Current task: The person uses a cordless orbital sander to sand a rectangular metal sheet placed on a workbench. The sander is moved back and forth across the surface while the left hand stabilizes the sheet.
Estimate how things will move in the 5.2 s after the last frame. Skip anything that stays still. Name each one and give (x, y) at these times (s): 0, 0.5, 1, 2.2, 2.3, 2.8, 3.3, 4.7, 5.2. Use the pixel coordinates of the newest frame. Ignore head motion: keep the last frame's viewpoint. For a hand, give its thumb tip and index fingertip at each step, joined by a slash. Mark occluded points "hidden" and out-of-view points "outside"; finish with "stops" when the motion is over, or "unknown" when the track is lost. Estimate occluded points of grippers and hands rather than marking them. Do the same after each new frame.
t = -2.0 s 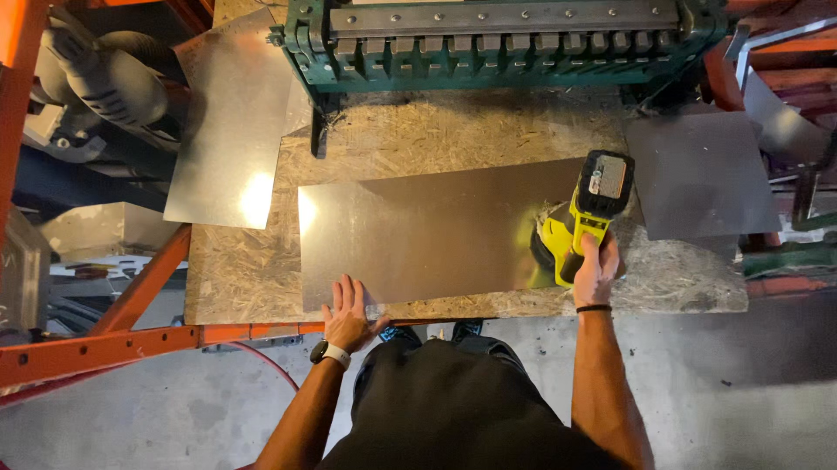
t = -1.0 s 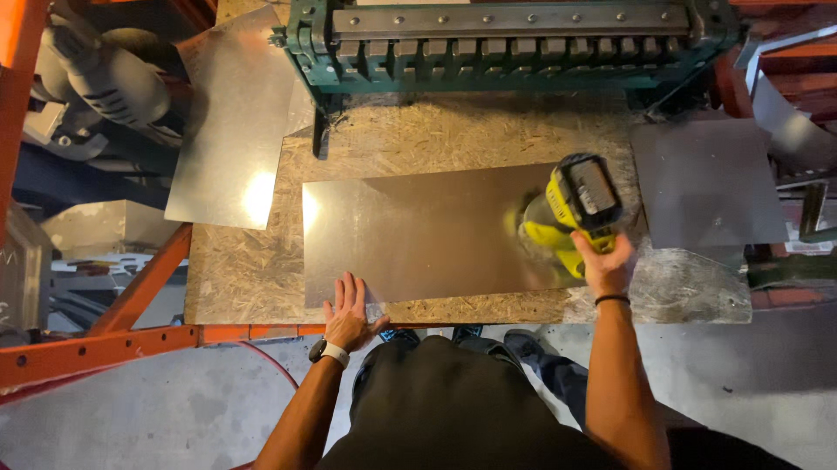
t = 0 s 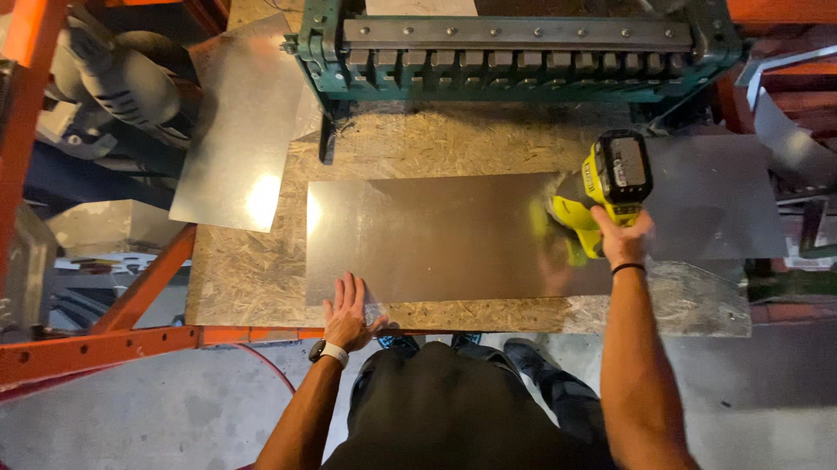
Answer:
yellow-green cordless orbital sander: (599, 196) (619, 173) (538, 176) (596, 239) (615, 246) (631, 268) (525, 269) (562, 246) (624, 230)
right hand: (590, 200)/(634, 201) (608, 187)/(623, 194) (523, 195)/(544, 195) (584, 262)/(601, 261) (602, 267)/(619, 272) (615, 295)/(631, 309) (525, 304)/(538, 292) (546, 276)/(573, 265) (613, 251)/(633, 262)

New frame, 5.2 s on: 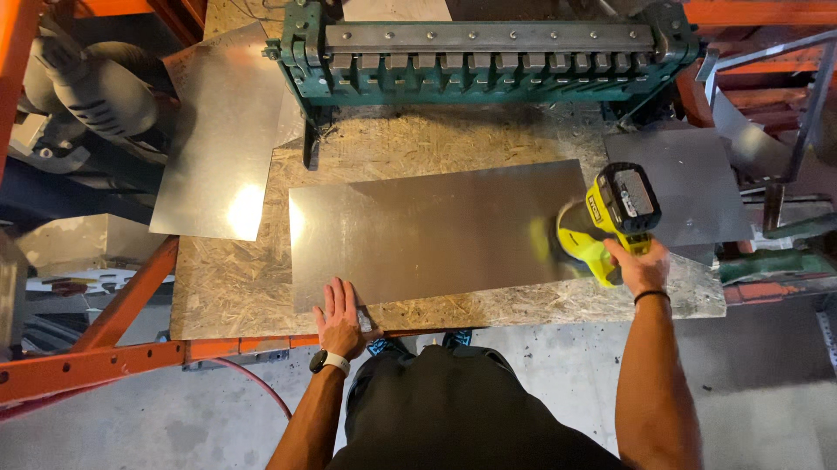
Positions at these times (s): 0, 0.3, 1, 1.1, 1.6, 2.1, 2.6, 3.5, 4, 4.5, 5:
yellow-green cordless orbital sander: (607, 222) (586, 198) (502, 218) (490, 222) (435, 225) (458, 241) (540, 220) (573, 167) (527, 166) (532, 178) (592, 151)
right hand: (598, 242)/(617, 252) (574, 221)/(593, 232) (490, 247)/(507, 241) (480, 253)/(496, 242) (441, 262)/(453, 243) (468, 274)/(480, 255) (538, 253)/(555, 244) (560, 185)/(577, 204) (506, 184)/(525, 187) (528, 197)/(546, 206) (568, 165)/(575, 185)

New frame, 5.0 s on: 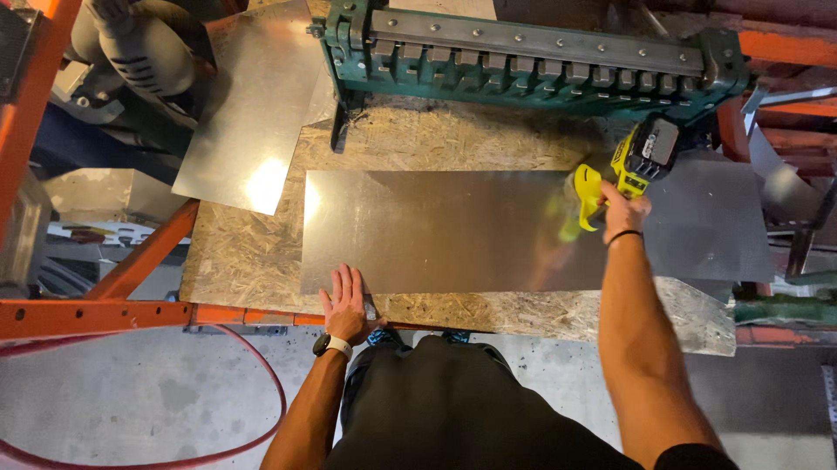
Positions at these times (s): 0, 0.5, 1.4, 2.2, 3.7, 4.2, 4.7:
yellow-green cordless orbital sander: (623, 170) (550, 183) (464, 215) (549, 263) (463, 180) (439, 245) (440, 235)
right hand: (596, 181)/(600, 202) (524, 207)/(536, 200) (475, 242)/(488, 232) (543, 301)/(556, 288) (480, 215)/(492, 214) (459, 275)/(464, 252) (478, 251)/(463, 223)

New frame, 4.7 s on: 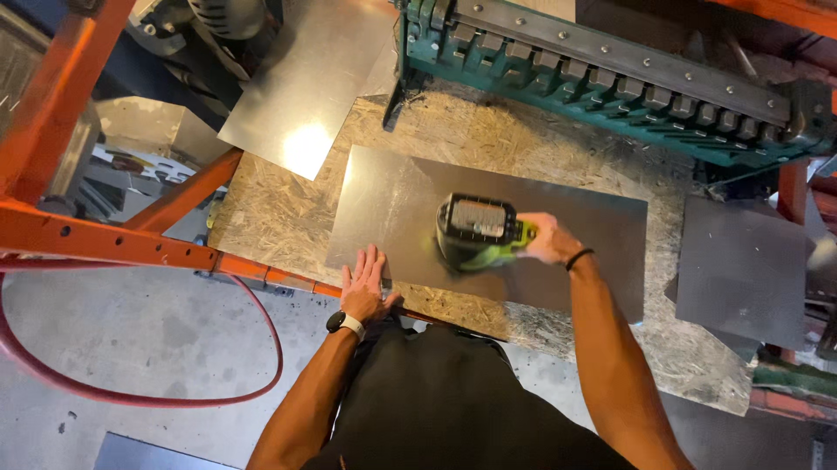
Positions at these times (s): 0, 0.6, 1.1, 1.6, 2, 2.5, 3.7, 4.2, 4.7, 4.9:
yellow-green cordless orbital sander: (476, 232) (462, 167) (455, 230) (443, 256) (430, 207) (444, 165) (414, 197) (408, 151) (424, 219) (434, 245)
left hand: (400, 296)/(382, 252) (408, 295)/(382, 252) (402, 302)/(382, 251) (402, 303)/(382, 250) (400, 303)/(381, 251) (397, 304)/(356, 255) (359, 290)/(349, 256) (370, 307)/(348, 258) (367, 297)/(351, 257) (359, 293)/(351, 257)
right hand: (512, 257)/(501, 226) (479, 205)/(500, 202) (482, 270)/(480, 233) (478, 271)/(470, 243) (474, 232)/(456, 199) (465, 201)/(483, 192) (455, 221)/(438, 191) (429, 184)/(439, 176) (455, 254)/(457, 239) (473, 272)/(470, 258)

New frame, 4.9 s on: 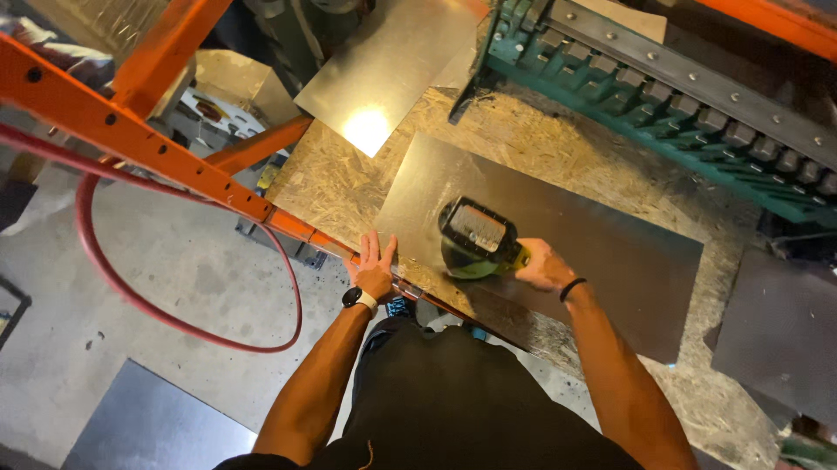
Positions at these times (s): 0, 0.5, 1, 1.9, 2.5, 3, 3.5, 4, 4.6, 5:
yellow-green cordless orbital sander: (477, 240) (457, 240) (433, 165) (407, 194) (377, 253) (418, 230) (408, 242) (409, 199) (403, 202) (408, 211)
left hand: (393, 273)/(393, 237) (404, 301)/(389, 238) (408, 295)/(385, 247) (392, 284)/(358, 249) (352, 285)/(359, 276) (344, 280)/(344, 263) (348, 283)/(360, 277) (405, 303)/(399, 296) (452, 315)/(434, 266) (451, 315)/(432, 264)
right hand: (511, 273)/(510, 260) (490, 265)/(491, 250) (459, 190)/(464, 175) (438, 221)/(444, 210) (409, 278)/(412, 262) (442, 263)/(450, 247) (440, 267)/(444, 243) (431, 229)/(435, 216) (434, 232)/(435, 213) (441, 237)/(440, 207)

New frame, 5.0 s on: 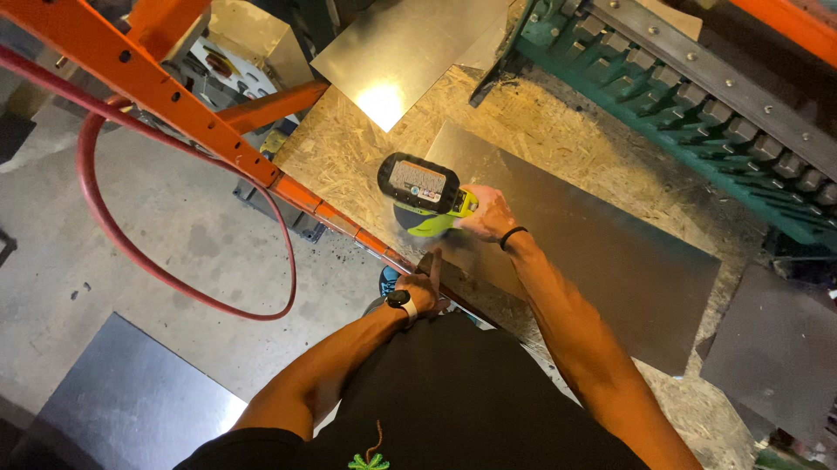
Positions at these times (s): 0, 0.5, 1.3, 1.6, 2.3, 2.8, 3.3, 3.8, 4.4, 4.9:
yellow-green cordless orbital sander: (422, 195) (458, 138) (437, 178) (416, 196) (449, 146) (479, 114) (472, 163) (445, 201) (461, 197) (492, 130)
left hand: (453, 304)/(439, 251) (449, 303)/(437, 250) (438, 294)/(438, 256) (444, 298)/(441, 253) (440, 294)/(437, 250) (441, 295)/(435, 247) (425, 260)/(419, 241) (389, 251)/(397, 222) (394, 254)/(396, 219) (409, 258)/(398, 217)
right hand: (453, 225)/(455, 194) (480, 169)/(488, 149) (464, 214)/(466, 203) (447, 231)/(450, 209) (471, 173)/(475, 157) (492, 154)/(502, 145) (490, 202)/(495, 189) (470, 238)/(477, 227) (492, 226)/(492, 209) (506, 166)/(518, 162)

